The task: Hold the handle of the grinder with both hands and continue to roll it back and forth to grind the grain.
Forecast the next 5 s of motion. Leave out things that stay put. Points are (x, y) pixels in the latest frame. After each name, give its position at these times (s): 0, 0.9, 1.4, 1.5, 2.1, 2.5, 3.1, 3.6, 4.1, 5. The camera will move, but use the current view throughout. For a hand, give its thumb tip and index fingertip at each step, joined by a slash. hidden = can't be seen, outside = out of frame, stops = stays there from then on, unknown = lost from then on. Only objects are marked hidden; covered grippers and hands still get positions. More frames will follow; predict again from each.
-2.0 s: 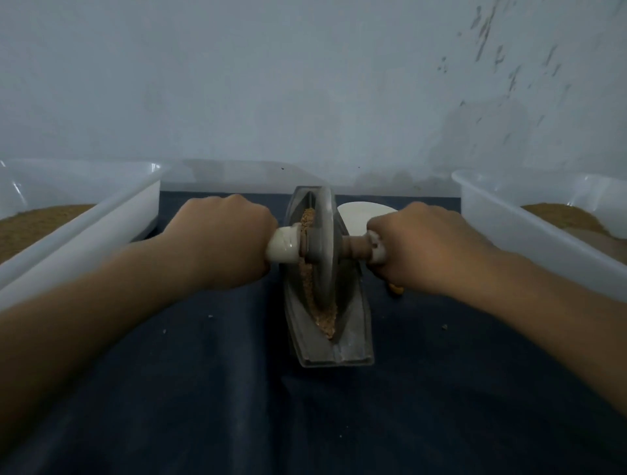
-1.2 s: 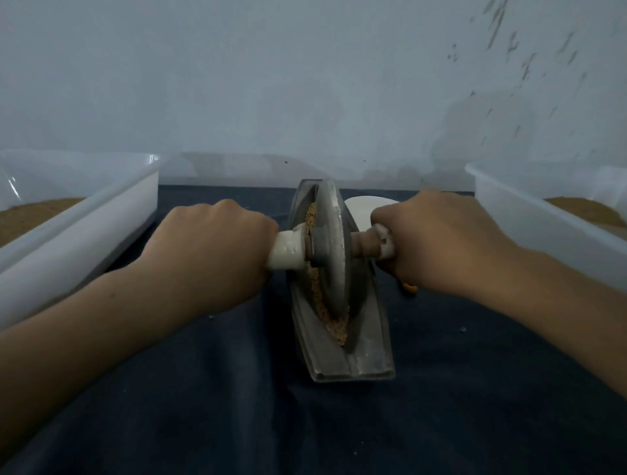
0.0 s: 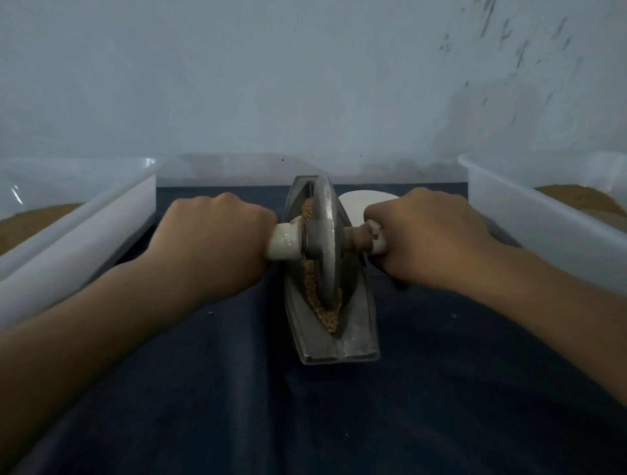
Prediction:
metal grinding wheel with handles: (323, 239) (322, 212) (333, 239) (325, 220) (332, 237) (314, 213) (329, 200) (325, 214) (331, 242) (324, 203)
left hand: (253, 245)/(245, 238) (262, 215)/(259, 212) (243, 241)/(247, 230) (250, 222)/(254, 218) (240, 244)/(243, 230) (258, 220)/(251, 218) (265, 190)/(272, 189) (258, 213)/(260, 211) (241, 253)/(241, 241) (266, 198)/(269, 198)
right hand: (382, 252)/(395, 244) (368, 219)/(378, 219) (379, 249)/(393, 244) (368, 227)/(381, 225) (386, 254)/(401, 245) (360, 211)/(367, 208) (361, 207)/(368, 205) (370, 211)/(373, 209) (391, 256)/(399, 242) (363, 207)/(364, 207)

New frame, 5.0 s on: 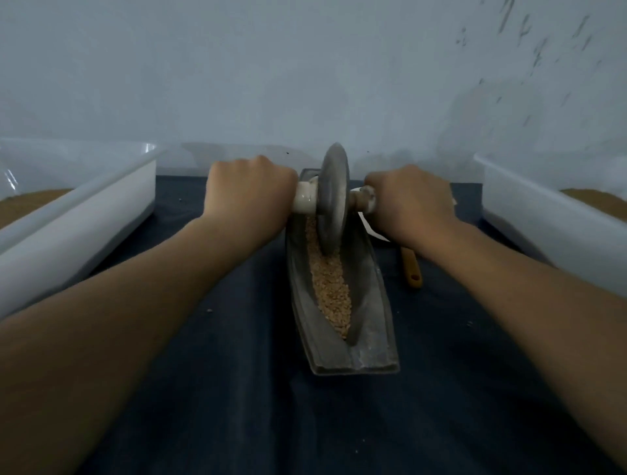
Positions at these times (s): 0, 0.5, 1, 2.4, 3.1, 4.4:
metal grinding wheel with handles: (333, 198) (331, 222) (340, 236) (340, 235) (348, 233) (331, 230)
left hand: (272, 189)/(276, 190) (252, 229)/(256, 223) (252, 241)/(253, 227) (249, 244)/(249, 227) (249, 234)/(255, 217) (251, 233)/(250, 230)
right hand: (374, 203)/(375, 203) (390, 230)/(402, 226) (402, 254)/(415, 241) (404, 246)/(416, 239) (396, 248)/(407, 246) (396, 237)/(407, 230)

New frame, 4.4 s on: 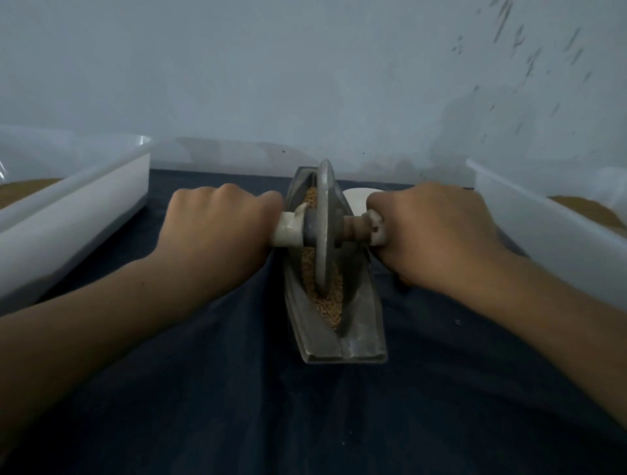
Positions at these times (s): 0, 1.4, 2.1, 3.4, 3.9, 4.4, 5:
metal grinding wheel with handles: (324, 228) (333, 220) (325, 207) (327, 221) (336, 236) (317, 205) (322, 200)
left hand: (244, 229)/(243, 225) (247, 213)/(253, 211) (248, 207)/(256, 204) (247, 219)/(250, 215) (238, 236)/(243, 225) (256, 207)/(257, 205) (261, 202)/(261, 200)
right hand: (388, 237)/(399, 230) (381, 228)/(389, 226) (374, 216)/(378, 217) (379, 227)/(386, 222) (393, 252)/(410, 245) (375, 209)/(374, 206) (370, 202)/(371, 200)

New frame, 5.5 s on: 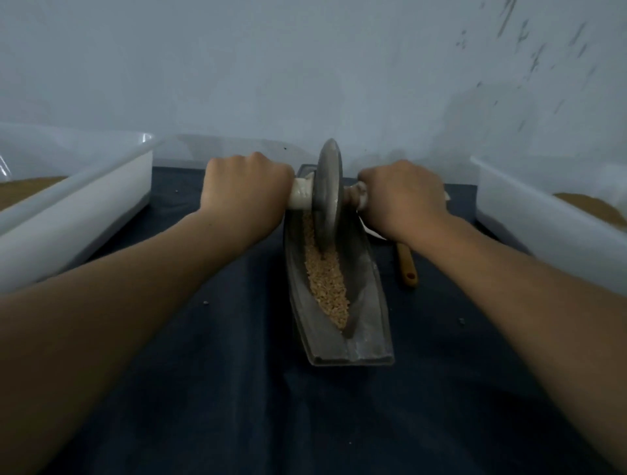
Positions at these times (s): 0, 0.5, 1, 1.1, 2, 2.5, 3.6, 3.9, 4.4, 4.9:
metal grinding wheel with handles: (328, 195) (327, 220) (335, 233) (337, 226) (326, 196) (327, 205) (335, 239) (327, 192) (320, 212) (337, 232)
left hand: (267, 185)/(270, 185) (248, 220)/(251, 215) (244, 237)/(239, 224) (250, 221)/(249, 215) (267, 189)/(265, 188) (259, 200)/(258, 201) (239, 248)/(237, 233) (268, 185)/(269, 184) (254, 222)/(248, 220) (238, 237)/(239, 227)
right hand: (366, 202)/(367, 200) (383, 222)/(387, 216) (402, 250)/(409, 235) (389, 232)/(393, 225) (372, 202)/(377, 201) (378, 210)/(380, 208) (412, 255)/(420, 243) (379, 200)/(378, 201) (385, 211)/(385, 210) (403, 250)/(413, 238)

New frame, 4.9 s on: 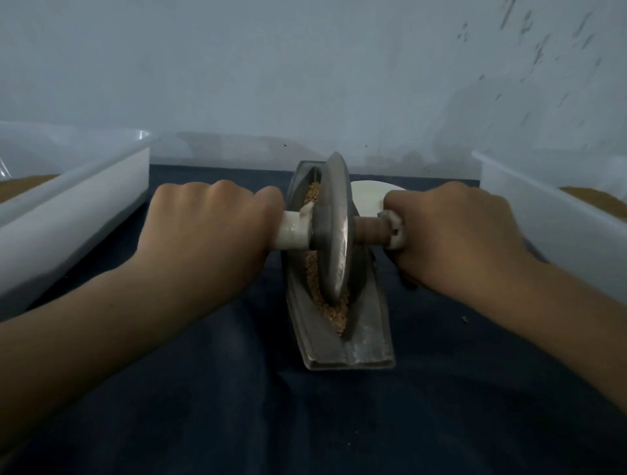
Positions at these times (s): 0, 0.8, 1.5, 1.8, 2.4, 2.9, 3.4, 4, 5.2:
metal grinding wheel with handles: (335, 228) (320, 216) (325, 200) (328, 214) (326, 203) (326, 190) (329, 211) (329, 221) (342, 240)
left hand: (235, 234)/(235, 225) (250, 216)/(250, 214) (257, 198)/(260, 198) (249, 221)/(251, 212) (255, 201)/(257, 197) (264, 182)/(267, 184) (254, 206)/(258, 205) (246, 218)/(249, 212) (234, 242)/(236, 228)
right hand: (403, 246)/(413, 234) (385, 212)/(389, 209) (378, 206)/(382, 204) (392, 228)/(402, 222) (382, 213)/(387, 211) (371, 196)/(372, 198) (378, 217)/(382, 213) (384, 223)/(394, 218) (406, 255)/(422, 246)

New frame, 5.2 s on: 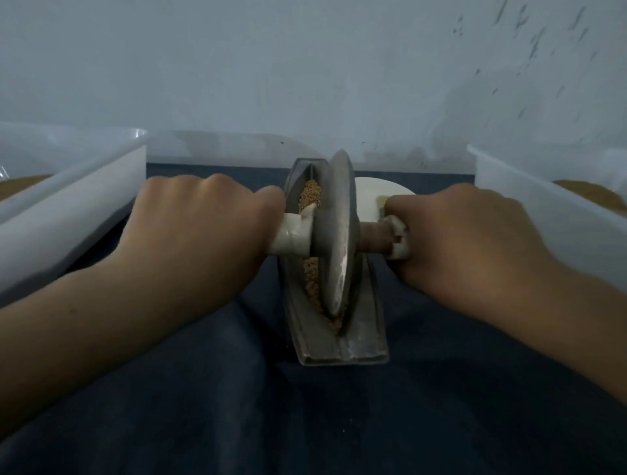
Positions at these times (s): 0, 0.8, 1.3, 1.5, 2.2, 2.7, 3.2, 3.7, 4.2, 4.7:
metal grinding wheel with handles: (337, 235) (333, 214) (339, 235) (320, 192) (320, 183) (324, 206) (332, 238) (323, 220) (322, 186) (322, 193)
left hand: (230, 239)/(232, 224) (249, 208)/(253, 203) (227, 235)/(234, 223) (253, 194)/(253, 193) (261, 181)/(262, 180) (254, 209)/(246, 210) (225, 248)/(214, 235) (241, 226)/(237, 218) (257, 183)/(258, 181) (256, 189)/(256, 192)
right hand: (401, 249)/(416, 239) (379, 217)/(387, 213) (401, 249)/(416, 237) (370, 197)/(373, 196) (371, 190)/(371, 190) (382, 212)/(388, 209) (406, 244)/(418, 232) (393, 228)/(400, 216) (371, 195)/(371, 193) (368, 196)/(372, 194)

